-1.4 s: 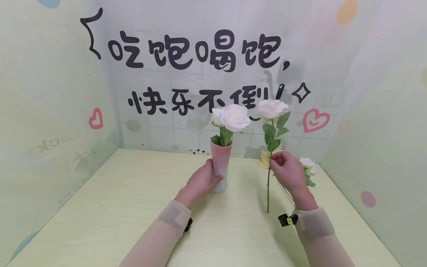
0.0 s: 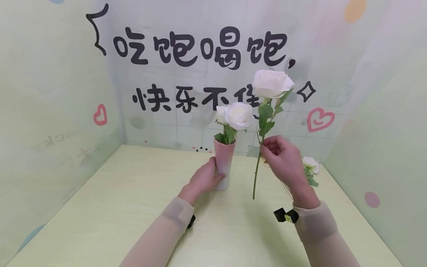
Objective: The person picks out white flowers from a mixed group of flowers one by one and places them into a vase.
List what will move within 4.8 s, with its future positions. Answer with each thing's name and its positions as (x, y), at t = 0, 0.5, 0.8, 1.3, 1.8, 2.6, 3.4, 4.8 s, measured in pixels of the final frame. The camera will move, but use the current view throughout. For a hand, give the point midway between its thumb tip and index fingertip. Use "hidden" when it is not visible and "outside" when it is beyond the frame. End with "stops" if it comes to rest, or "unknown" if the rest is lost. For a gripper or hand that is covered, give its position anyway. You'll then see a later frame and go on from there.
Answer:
white rose with long leafy stem: (266, 115) (288, 82) (304, 73) (297, 74) (254, 97) (249, 111) stops
right hand: (256, 146) (264, 115) (268, 104) (262, 104) (237, 127) (232, 130) (238, 147) (256, 168)

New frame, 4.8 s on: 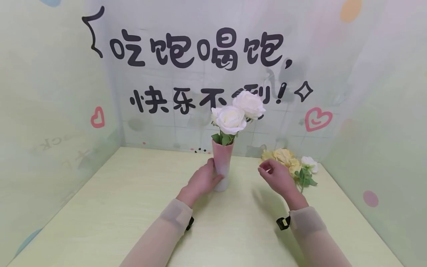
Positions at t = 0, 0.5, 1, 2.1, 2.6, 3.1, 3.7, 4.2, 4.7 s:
white rose with shorter leafy stem: (306, 176) (306, 176) (306, 176) (305, 176) (305, 172) (305, 167) (302, 149) (296, 141) (290, 139)
right hand: (254, 168) (266, 166) (278, 166) (297, 191) unknown

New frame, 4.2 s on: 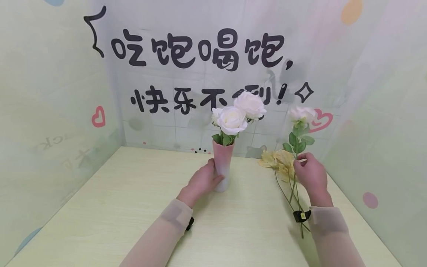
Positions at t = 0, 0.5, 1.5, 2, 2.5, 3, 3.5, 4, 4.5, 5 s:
white rose with shorter leafy stem: (298, 142) (292, 139) (285, 135) (283, 134) (281, 134) (280, 134) (279, 133) (279, 132) (278, 132) (278, 128)
right hand: (290, 160) (284, 157) (276, 155) (274, 155) (273, 155) (272, 155) (269, 155) (268, 155) (266, 155) (263, 153)

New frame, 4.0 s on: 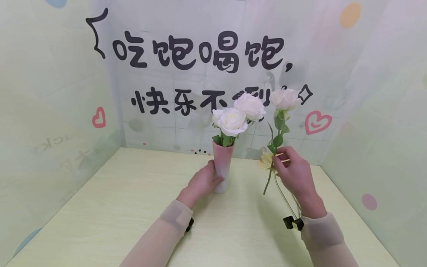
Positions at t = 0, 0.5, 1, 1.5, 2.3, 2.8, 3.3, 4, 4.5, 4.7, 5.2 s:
white rose with shorter leafy stem: (279, 133) (279, 133) (278, 129) (289, 108) (282, 107) (251, 115) (249, 120) (248, 121) (247, 127) stops
right hand: (268, 156) (266, 156) (263, 154) (264, 131) (250, 126) (232, 138) (243, 134) (235, 133) (230, 142) (231, 143) (231, 158)

